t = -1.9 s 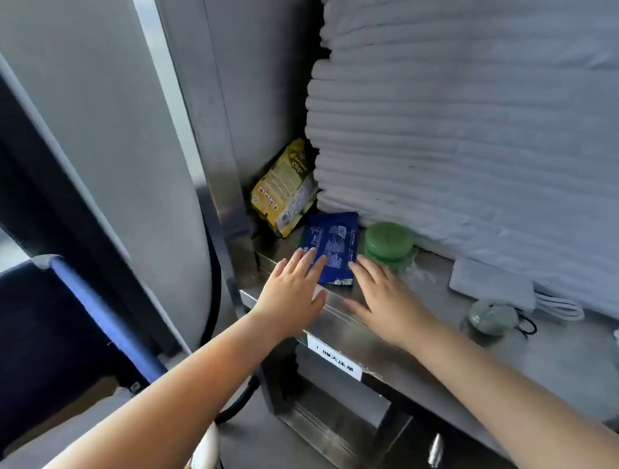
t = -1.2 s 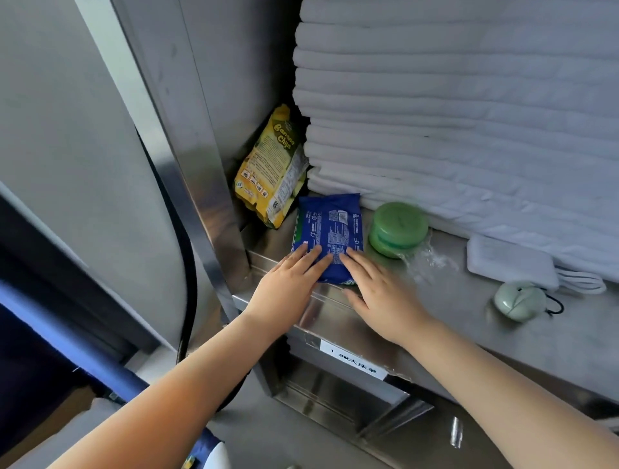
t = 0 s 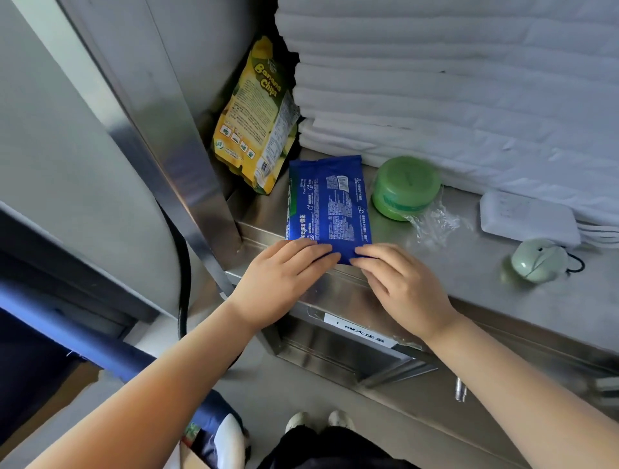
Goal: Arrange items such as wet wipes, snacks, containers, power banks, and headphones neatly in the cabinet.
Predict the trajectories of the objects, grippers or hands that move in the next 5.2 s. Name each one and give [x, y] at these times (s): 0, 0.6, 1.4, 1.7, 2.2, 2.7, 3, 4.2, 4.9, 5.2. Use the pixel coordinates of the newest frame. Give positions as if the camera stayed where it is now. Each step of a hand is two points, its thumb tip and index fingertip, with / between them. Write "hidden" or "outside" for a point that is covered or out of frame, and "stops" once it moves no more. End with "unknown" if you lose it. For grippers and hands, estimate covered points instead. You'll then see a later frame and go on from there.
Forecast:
blue wet wipes pack: [328, 210] [329, 208] [328, 209] [329, 206] [329, 206] [329, 206] [329, 206] [329, 206] [330, 196] [348, 178]
green lidded jar: [405, 189] [404, 189] [427, 216] [441, 216] [442, 220] [447, 212] [443, 222] [481, 192] stops
left hand: [318, 273]/[331, 251] [344, 268]/[355, 239] [385, 262]/[379, 217] [409, 260]/[396, 184] [423, 254]/[425, 180] [426, 248]/[437, 174] [431, 248]/[440, 194] [374, 267]/[356, 201] [334, 244]/[356, 216] [352, 197]/[363, 167]
right hand: [367, 266]/[355, 255] [398, 201]/[390, 169] [405, 227]/[413, 178] [425, 225]/[448, 183] [430, 234]/[458, 189] [448, 236]/[461, 182] [451, 246]/[452, 213] [413, 223]/[400, 205] [372, 232]/[357, 207] [383, 192]/[377, 190]

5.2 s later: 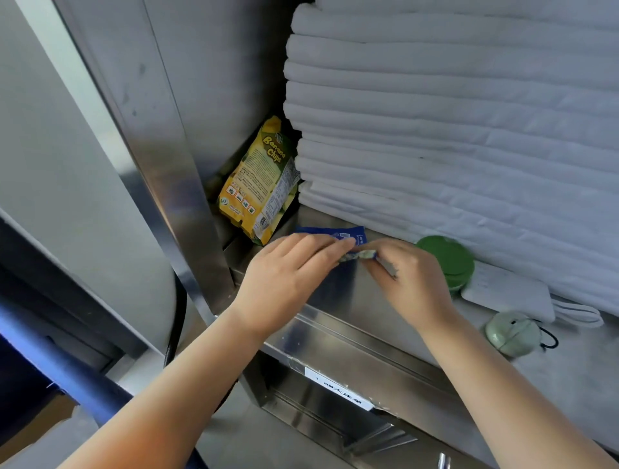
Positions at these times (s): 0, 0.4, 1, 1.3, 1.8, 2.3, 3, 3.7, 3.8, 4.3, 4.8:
blue wet wipes pack: [332, 242] [344, 240] [341, 251] [340, 265] [333, 289] [333, 288] [326, 271] [321, 273] [319, 276] [319, 276] [322, 280]
left hand: [333, 260]/[343, 235] [306, 242]/[318, 223] [319, 202]/[327, 189] [308, 223]/[331, 209] [321, 261]/[331, 243] [311, 273]/[314, 252] [304, 276]/[295, 247] [325, 272]/[319, 238] [322, 274]/[316, 240] stops
right hand: [362, 257]/[358, 254] [381, 242]/[383, 223] [396, 209]/[378, 200] [387, 224]/[374, 214] [336, 287]/[333, 267] [311, 317]/[327, 263] [365, 304]/[338, 263] [340, 311]/[332, 273] [354, 281]/[351, 249] [355, 260]/[349, 239] [350, 268]/[358, 262]

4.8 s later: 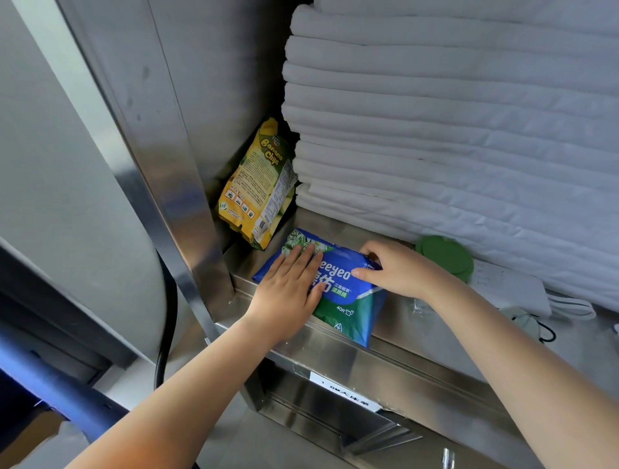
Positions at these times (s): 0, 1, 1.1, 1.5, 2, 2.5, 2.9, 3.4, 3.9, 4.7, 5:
blue wet wipes pack: [325, 283] [329, 281] [329, 282] [326, 282] [324, 281] [325, 281] [328, 276] [334, 265] [335, 245] stops
banana chips bag: [258, 186] [258, 186] [258, 186] [258, 186] [258, 186] [258, 186] [258, 186] [258, 186] [258, 186] [264, 173] [271, 176]
left hand: [323, 279]/[319, 245] [323, 277]/[315, 243] [326, 271]/[319, 240] [347, 276]/[349, 245] [351, 279]/[347, 248] [336, 273]/[333, 243] [323, 262]/[320, 236] [328, 256]/[325, 227] [330, 237]/[330, 215] [273, 218]/[262, 176] [273, 221]/[268, 171]
right hand: [353, 270]/[360, 264] [375, 282]/[381, 251] [380, 273]/[382, 257] [388, 264]/[384, 265] [376, 280]/[368, 263] [360, 289]/[365, 257] [337, 295]/[346, 257] [342, 285]/[355, 249] [342, 265]/[349, 234] [343, 263]/[347, 235] [345, 266]/[348, 239]

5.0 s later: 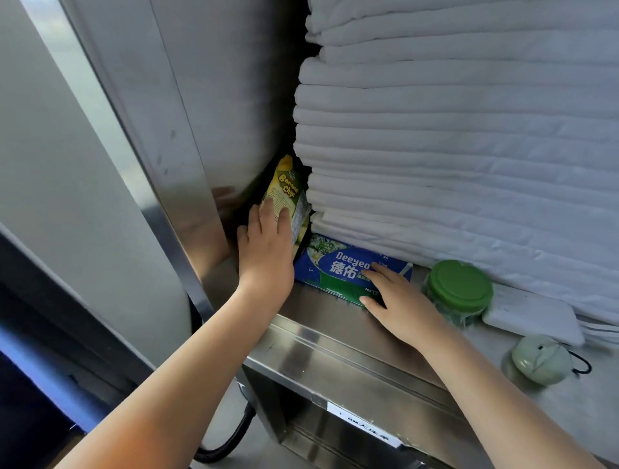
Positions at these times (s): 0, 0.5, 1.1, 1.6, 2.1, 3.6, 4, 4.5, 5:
blue wet wipes pack: [349, 271] [349, 271] [349, 271] [349, 271] [349, 271] [349, 271] [408, 280] [393, 302] hidden
banana chips bag: [284, 208] [296, 211] [292, 233] [304, 247] [314, 256] [323, 281] [333, 282] [335, 275] [325, 267]
left hand: [287, 250]/[281, 204] [290, 260]/[311, 234] [279, 224]/[308, 226] [315, 230]/[329, 240] [341, 246]/[355, 252] [335, 313]/[344, 267] [355, 312]/[360, 269] [349, 306]/[358, 264] [328, 289]/[346, 257]
right hand: [359, 292]/[361, 265] [363, 295]/[362, 268] [357, 298]/[357, 270] [337, 293]/[347, 259] [320, 282]/[334, 275] [358, 320]/[384, 271] [369, 324]/[394, 272] [373, 322]/[395, 269] [363, 310]/[369, 268]

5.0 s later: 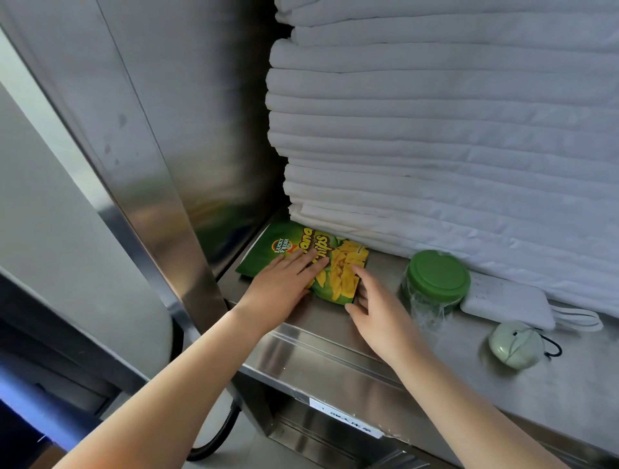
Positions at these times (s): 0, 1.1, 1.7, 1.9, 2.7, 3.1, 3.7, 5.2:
green lidded jar: [435, 283] [427, 280] [375, 264] stops
banana chips bag: [305, 261] [289, 255] stops
white power bank: [507, 301] [507, 301] [507, 301] [507, 301] [503, 299] [468, 293] [465, 296] [455, 278]
pale green earbud case: [516, 345] [516, 345] [516, 345] [516, 345] [542, 355] [554, 362] hidden [579, 354]
left hand: [309, 284]/[326, 250] [325, 264]/[325, 238] [325, 265]/[324, 237] [353, 263]/[354, 233] [490, 313]/[506, 278] [452, 309]/[465, 275] [454, 296]/[472, 275] [431, 309]/[424, 258]
right hand: [344, 304]/[349, 261] [431, 286]/[425, 258] [371, 271]/[373, 238] [431, 293]/[448, 261] [502, 359]/[530, 324] [508, 362]/[539, 333] [484, 316]/[487, 286] [497, 302]/[508, 282]

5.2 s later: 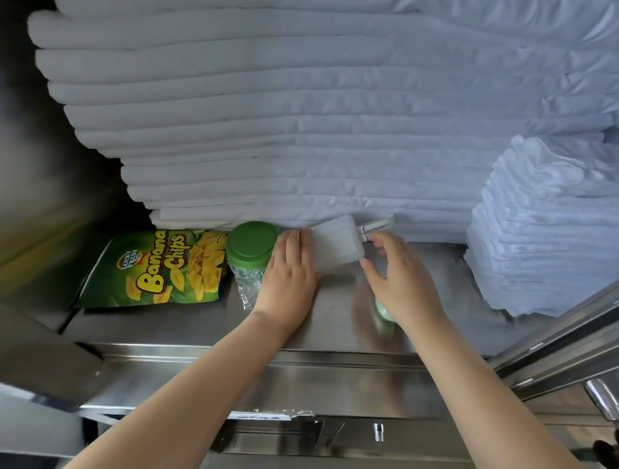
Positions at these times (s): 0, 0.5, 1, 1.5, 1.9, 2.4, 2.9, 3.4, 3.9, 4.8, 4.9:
white power bank: [326, 247] [327, 243] [311, 240] [310, 243] [305, 233] [304, 229] stops
pale green earbud case: [384, 308] [384, 308] [384, 308] [384, 308] [384, 308] [384, 308] [384, 308] [384, 308] [384, 308] [355, 300] [347, 299]
left hand: [315, 280]/[297, 235] [321, 291]/[303, 237] [321, 293]/[301, 239] [319, 295]/[302, 248] [322, 287]/[305, 246] [330, 290]/[312, 252] [328, 286]/[304, 243] [327, 286]/[303, 242] [328, 287]/[306, 244] [327, 295]/[322, 262] [324, 297]/[322, 273]
right hand: [362, 259]/[368, 238] [350, 254]/[354, 226] [328, 249]/[324, 223] [320, 246]/[328, 215] [314, 235]/[318, 202] [318, 244]/[316, 199] [311, 219]/[317, 196] [315, 215]/[318, 197] [316, 219]/[318, 193] [364, 304]/[369, 262] [348, 301]/[357, 254]

